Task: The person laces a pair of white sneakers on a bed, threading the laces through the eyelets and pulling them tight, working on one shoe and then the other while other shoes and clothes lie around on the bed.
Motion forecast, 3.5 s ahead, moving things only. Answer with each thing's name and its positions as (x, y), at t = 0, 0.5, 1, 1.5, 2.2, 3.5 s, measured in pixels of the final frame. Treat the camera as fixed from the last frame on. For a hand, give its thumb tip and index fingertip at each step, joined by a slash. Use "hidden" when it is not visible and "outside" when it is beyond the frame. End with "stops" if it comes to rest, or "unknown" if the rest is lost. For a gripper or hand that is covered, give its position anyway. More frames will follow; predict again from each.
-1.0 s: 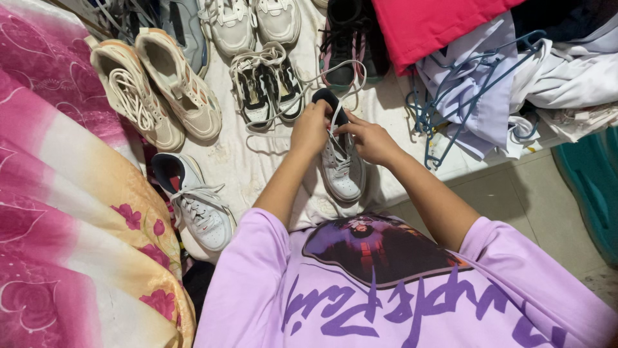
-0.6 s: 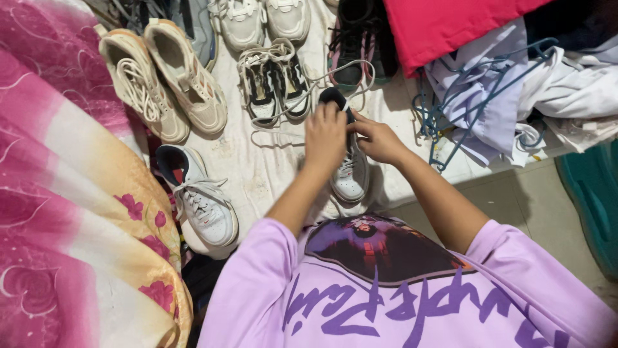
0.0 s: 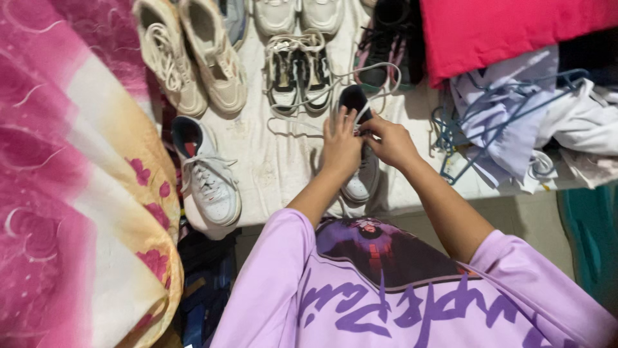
left hand: (359, 145)/(361, 140) (355, 138)/(358, 125) (356, 119)/(356, 111) (349, 119)/(351, 109) (360, 159)/(355, 152) (347, 139)/(348, 134)
right hand: (367, 139)/(363, 129) (366, 140)/(363, 122) (366, 140)/(364, 121) (364, 139)/(361, 122) (362, 140)/(359, 120) (362, 159)/(359, 154)

